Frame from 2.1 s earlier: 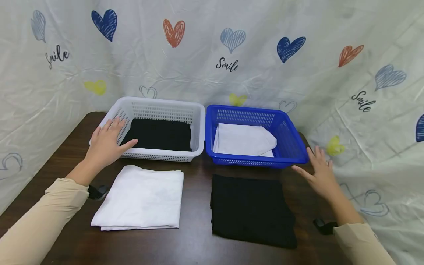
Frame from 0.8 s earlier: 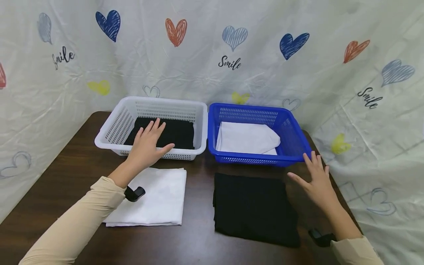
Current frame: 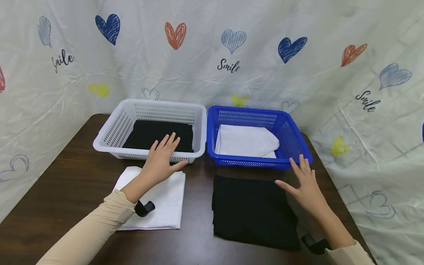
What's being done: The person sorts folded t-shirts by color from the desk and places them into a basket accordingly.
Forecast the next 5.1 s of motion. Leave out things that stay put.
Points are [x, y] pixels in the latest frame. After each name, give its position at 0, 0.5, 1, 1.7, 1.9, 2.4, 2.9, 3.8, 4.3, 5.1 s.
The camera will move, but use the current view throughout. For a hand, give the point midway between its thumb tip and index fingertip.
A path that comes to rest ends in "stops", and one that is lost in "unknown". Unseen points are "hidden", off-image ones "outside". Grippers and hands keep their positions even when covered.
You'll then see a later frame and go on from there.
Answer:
left hand: [188, 150] [195, 155] [208, 167] [215, 177] [216, 180] [215, 185] [218, 189] [223, 192] [223, 193] [228, 197]
right hand: [291, 169] [290, 174] [287, 177] [287, 186] [285, 191] [281, 196] [283, 199] [286, 199] [288, 198] [282, 204]

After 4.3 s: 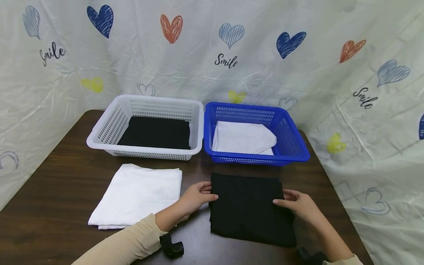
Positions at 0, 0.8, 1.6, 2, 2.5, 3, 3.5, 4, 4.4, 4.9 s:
folded black t-shirt: [250, 208] [250, 209] [250, 211] [250, 210] [251, 206] [252, 202] [251, 200] [242, 191] [235, 180] [216, 161]
left hand: [220, 190] [225, 194] [228, 194] [228, 192] [227, 189] [225, 186] [223, 182] [213, 174] [204, 164] [185, 146]
right hand: [285, 195] [280, 201] [277, 207] [278, 207] [279, 202] [281, 198] [283, 193] [278, 185] [270, 174] [258, 157]

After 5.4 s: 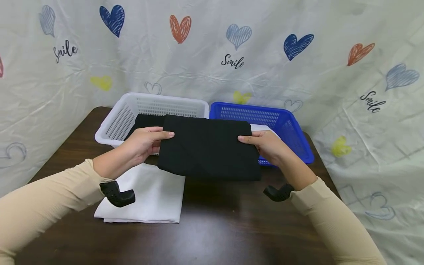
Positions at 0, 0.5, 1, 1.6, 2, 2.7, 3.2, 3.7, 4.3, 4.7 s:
folded black t-shirt: [208, 146] [193, 134] [181, 121] [171, 108] [167, 105] [158, 95] [154, 94] [153, 103] [157, 118] [157, 123]
left hand: [176, 131] [161, 115] [150, 102] [146, 90] [141, 85] [134, 76] [129, 77] [128, 88] [132, 103] [134, 109]
right hand: [245, 140] [229, 129] [217, 116] [208, 103] [203, 101] [195, 91] [191, 90] [188, 100] [191, 114] [192, 116]

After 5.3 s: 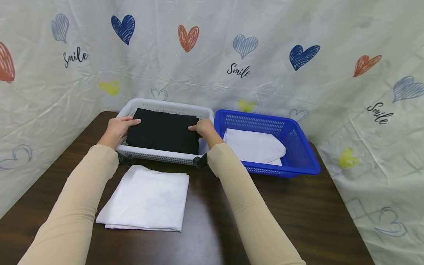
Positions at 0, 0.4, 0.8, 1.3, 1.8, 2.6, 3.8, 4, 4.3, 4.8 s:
left hand: [141, 118] [142, 119] [143, 120] [144, 122] [143, 124] [138, 127] [125, 130] [125, 132] [123, 139] [117, 157]
right hand: [197, 125] [197, 126] [196, 127] [195, 129] [197, 130] [197, 129] [192, 142] [196, 143] [204, 153] [204, 182]

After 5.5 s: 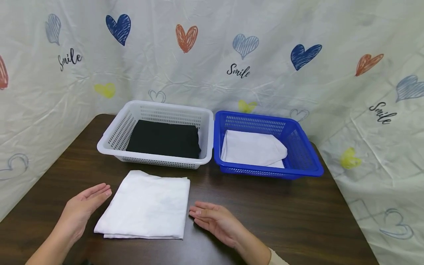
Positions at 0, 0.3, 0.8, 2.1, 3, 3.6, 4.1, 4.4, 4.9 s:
folded white t-shirt: [146, 205] [146, 205] [146, 205] [149, 210] [149, 210] [149, 210] [154, 206] [158, 205] [165, 200]
left hand: [113, 189] [115, 193] [119, 195] [125, 201] unknown
right hand: [201, 207] [201, 208] [198, 208] [184, 203] [182, 209] [184, 206] [191, 204] [197, 203] [206, 198]

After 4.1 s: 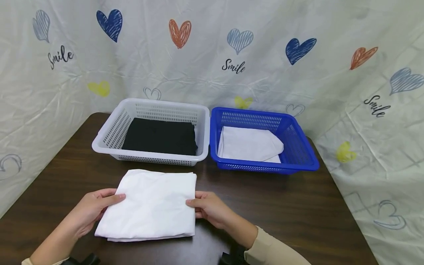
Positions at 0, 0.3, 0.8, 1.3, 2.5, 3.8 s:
folded white t-shirt: [151, 204] [155, 203] [162, 197] [170, 187] [189, 163] [228, 137]
left hand: [130, 196] [133, 194] [138, 188] [144, 176] [166, 151] [205, 124]
right hand: [188, 201] [194, 199] [202, 195] [212, 184] [231, 163] [264, 133]

